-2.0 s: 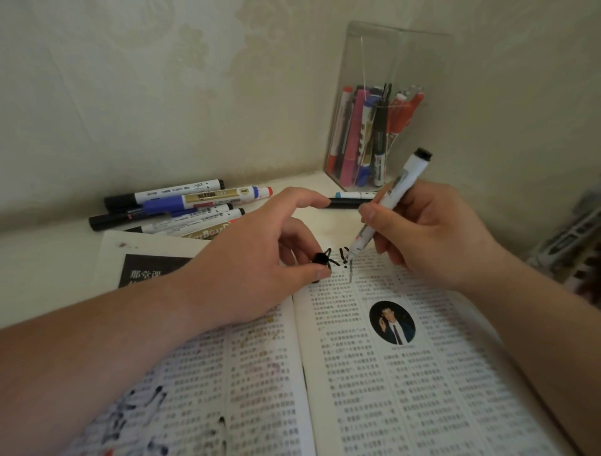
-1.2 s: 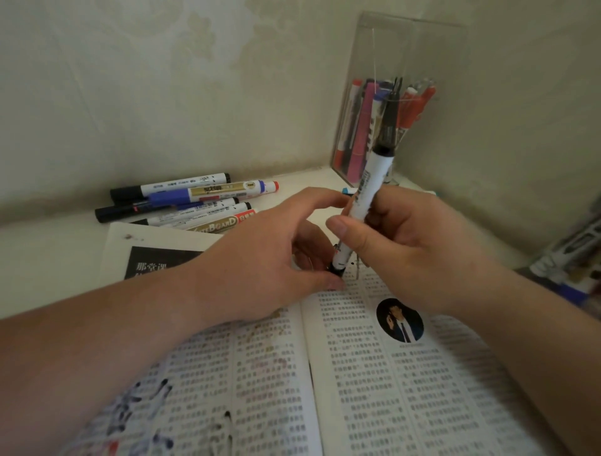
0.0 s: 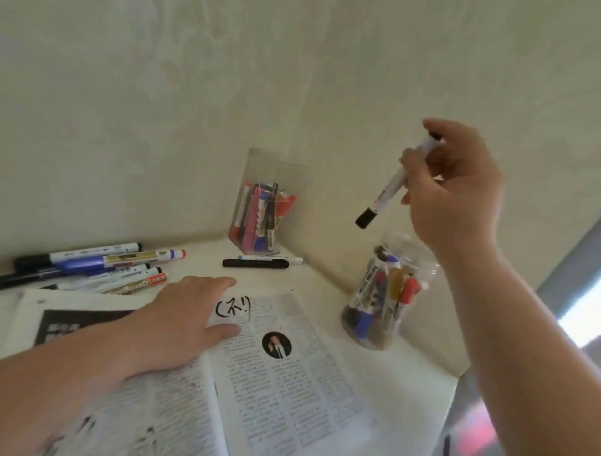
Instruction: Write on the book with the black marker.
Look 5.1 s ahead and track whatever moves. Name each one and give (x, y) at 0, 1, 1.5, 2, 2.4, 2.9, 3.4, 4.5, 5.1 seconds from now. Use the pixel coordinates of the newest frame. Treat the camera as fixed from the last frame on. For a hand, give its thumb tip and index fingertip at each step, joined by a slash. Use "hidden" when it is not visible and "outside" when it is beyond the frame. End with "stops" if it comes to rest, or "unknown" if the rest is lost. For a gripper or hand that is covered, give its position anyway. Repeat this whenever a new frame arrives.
all-black marker: (255, 263) (255, 263) (249, 266) (259, 275) (262, 270) (299, 255) (293, 265) (290, 274) (288, 274)
black marker cap: (234, 262) (234, 262) (230, 261) (222, 290) (230, 279) (214, 283) (221, 286) (223, 297) (228, 298)
left hand: (246, 326)/(240, 274) (242, 345)/(232, 285) (245, 309)/(240, 265) (242, 291)/(244, 279) (242, 280)/(244, 285) (239, 296)/(237, 262) (234, 294)/(237, 262) (225, 300)/(235, 274) (233, 300)/(238, 290)
right hand: (410, 154)/(421, 126) (286, 252)/(273, 250) (269, 272)/(258, 270) (231, 285)/(233, 285) (240, 270)/(245, 274) (284, 252)/(294, 257) (266, 281)/(270, 275) (263, 288)/(267, 290) (262, 291)/(267, 292)

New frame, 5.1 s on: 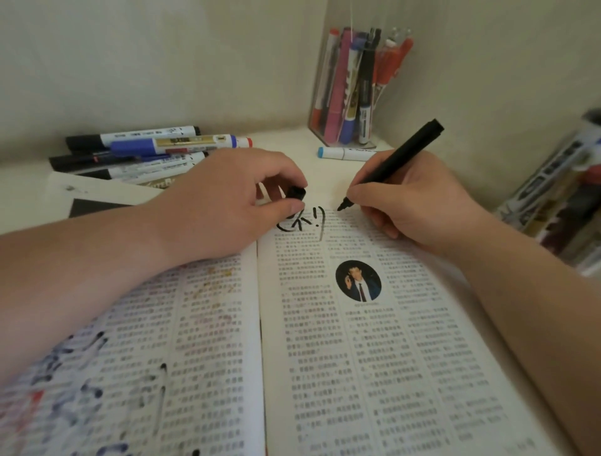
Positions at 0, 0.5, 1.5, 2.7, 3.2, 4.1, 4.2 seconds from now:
all-black marker: (392, 164) (385, 164) (388, 171) (392, 173) (389, 154) (346, 183) (345, 183)
black marker cap: (295, 195) (290, 194) (292, 196) (295, 200) (315, 225) (317, 231) (317, 232)
left hand: (305, 200)/(313, 187) (302, 205)/(308, 188) (299, 204)/(304, 187) (306, 210)/(310, 192) (322, 233)/(332, 172) (333, 227)/(329, 219) (339, 228)/(329, 222)
right hand: (349, 192)/(356, 194) (348, 190)/(358, 192) (351, 195)/(358, 203) (352, 205)/(363, 210) (359, 139)/(349, 175) (329, 152)/(339, 165) (323, 159)/(333, 169)

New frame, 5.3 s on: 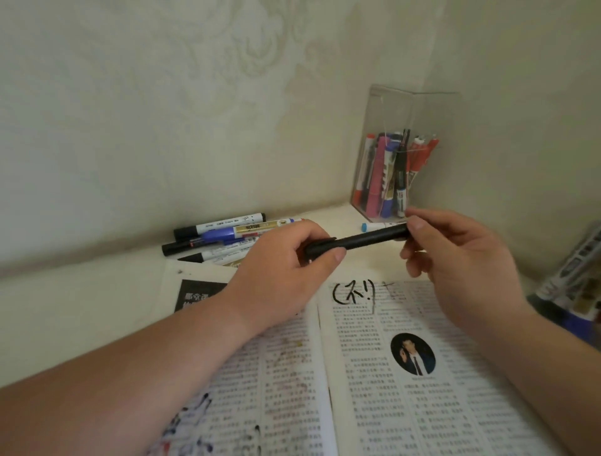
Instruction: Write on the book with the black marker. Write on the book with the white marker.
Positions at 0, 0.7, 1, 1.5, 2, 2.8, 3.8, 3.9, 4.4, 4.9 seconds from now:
all-black marker: (362, 241) (218, 247) stops
black marker cap: (319, 249) (226, 255) (189, 257) stops
white dual-tip marker with blue ends: (385, 227) (385, 227) (373, 226) (365, 224) (401, 242) (451, 229) (447, 239) (453, 237) (445, 243) (443, 251)
white marker cap with blue end: (371, 227) (371, 227) (371, 227) (346, 222) (342, 250) (338, 256) (349, 277) (349, 276) (345, 279) (342, 281)
white marker cap with blue end: hidden (430, 228) (429, 230) (428, 233) (427, 237) (476, 181) (468, 198) (474, 194) (476, 206) (469, 207)
left hand: (343, 249)/(334, 253) (237, 181)/(221, 215) (300, 230)/(269, 249) (335, 248)/(332, 227) (353, 254)/(352, 259) (345, 260)/(364, 245) (369, 285)/(360, 282) (367, 285)/(362, 275) (359, 294)/(358, 275) (354, 287)/(327, 280)
right hand: (412, 222)/(404, 214) (306, 214)/(301, 209) (406, 218)/(398, 220) (387, 230)/(377, 230) (382, 249)/(383, 227) (406, 215)/(437, 226) (401, 259)/(414, 262) (408, 255)/(422, 258) (398, 257)/(412, 263) (397, 270)/(413, 275)

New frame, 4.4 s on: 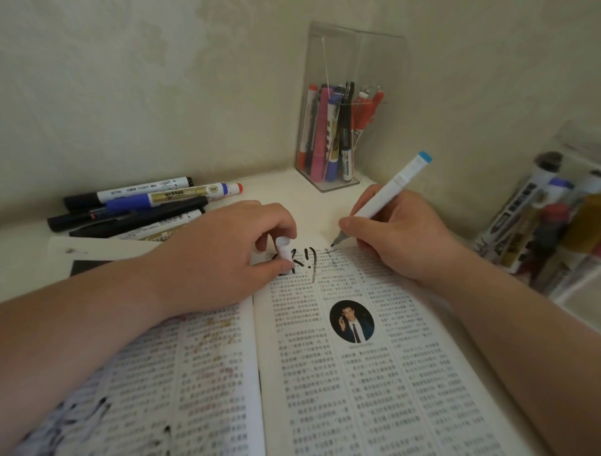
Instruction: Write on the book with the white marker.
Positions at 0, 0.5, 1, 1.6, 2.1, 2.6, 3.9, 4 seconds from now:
white dual-tip marker with blue ends: (382, 197) (379, 206) (379, 207) (305, 223) (351, 192) (383, 184) (377, 206) (376, 207)
white marker cap with blue end: (284, 248) (280, 250) (279, 236) hidden hidden hidden (270, 242) (272, 245)
white marker cap with blue end: (418, 164) (411, 164) (399, 158) (264, 204) (286, 228) (295, 221) (298, 237) (301, 241)
left hand: (296, 263)/(295, 242) (291, 255)/(259, 250) (288, 249)/(289, 223) (291, 209)/(295, 198) (308, 221)/(291, 241) (301, 219)/(273, 248) (304, 235)/(306, 249) (305, 242)/(308, 246)
right hand: (340, 221)/(353, 227) (339, 236)/(355, 239) (345, 238)/(359, 240) (314, 240)/(319, 238) (317, 210)/(300, 213) (339, 214)/(342, 222) (347, 227)/(354, 238) (347, 231)/(353, 241)

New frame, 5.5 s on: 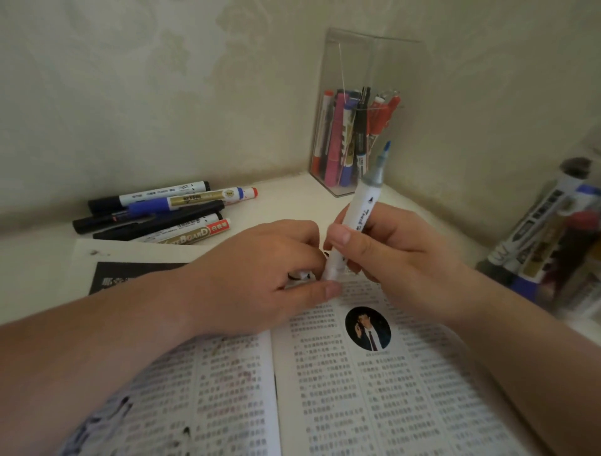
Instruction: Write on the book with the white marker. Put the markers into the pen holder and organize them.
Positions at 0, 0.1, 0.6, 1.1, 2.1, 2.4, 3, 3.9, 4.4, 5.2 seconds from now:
white dual-tip marker with blue ends: (355, 219) (349, 223) (336, 244) (343, 215) (322, 245) (325, 238) (192, 189) (152, 209) stops
white marker cap with blue end: hidden hidden (270, 219) (279, 188) (284, 226) (286, 224) (218, 222) (119, 219) stops
white marker cap with blue end: (332, 274) (331, 275) (324, 293) hidden hidden hidden (258, 187) (225, 205) stops
clear rectangular pen holder: (362, 113) (362, 113) (362, 113) (362, 113) (362, 113) (362, 113) (362, 113) (360, 115) (363, 127) (384, 129)
left hand: (344, 280)/(325, 287) (342, 285)/(326, 289) (272, 213)/(278, 214) (270, 179)/(279, 188) (274, 177)/(246, 232) (279, 180)/(254, 231) (96, 94)/(140, 159) (290, 227)/(244, 247) (281, 213)/(271, 222) (375, 189)/(382, 195)
right hand: (334, 230)/(333, 253) (323, 238)/(328, 261) (307, 260)/(320, 275) (353, 232)/(337, 230) (335, 254)/(345, 277) (325, 243)/(323, 233) (211, 190)/(207, 175) (340, 126)/(409, 124) (317, 144)/(391, 134) (397, 211)/(402, 190)

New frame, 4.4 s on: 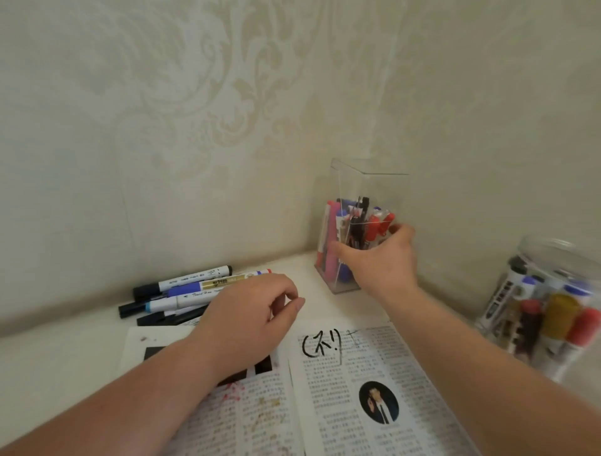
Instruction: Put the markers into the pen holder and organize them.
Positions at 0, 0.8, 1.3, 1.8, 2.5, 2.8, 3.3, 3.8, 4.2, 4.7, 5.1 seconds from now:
clear rectangular pen holder: (362, 228) (379, 232) (379, 232) (379, 232) (379, 232) (379, 232) (379, 232) (374, 230) (374, 232) (409, 252) (411, 250)
clear round jar of markers: (542, 306) (542, 306) (538, 317) (380, 269) (367, 303) (359, 309) (323, 272) (343, 250) (320, 251) (322, 243) (357, 234)
left hand: (302, 299)/(293, 306) (377, 282)/(383, 287) (576, 373)/(546, 309) (427, 342)/(388, 217) (317, 293)/(304, 239) (340, 363)/(316, 255) (318, 336)/(291, 248) (342, 311)/(323, 230) (338, 309)/(314, 247) (322, 288)/(310, 239) (391, 282)/(402, 264)
right hand: (327, 240)/(382, 228) (395, 298)/(396, 279) (552, 371)/(562, 347) (418, 359)/(400, 276) (419, 274)/(418, 234) (404, 281)/(401, 236) (436, 209)/(438, 208) (362, 264)/(377, 213) (362, 263)/(359, 220) (386, 274)/(403, 234) (429, 225)/(420, 211)

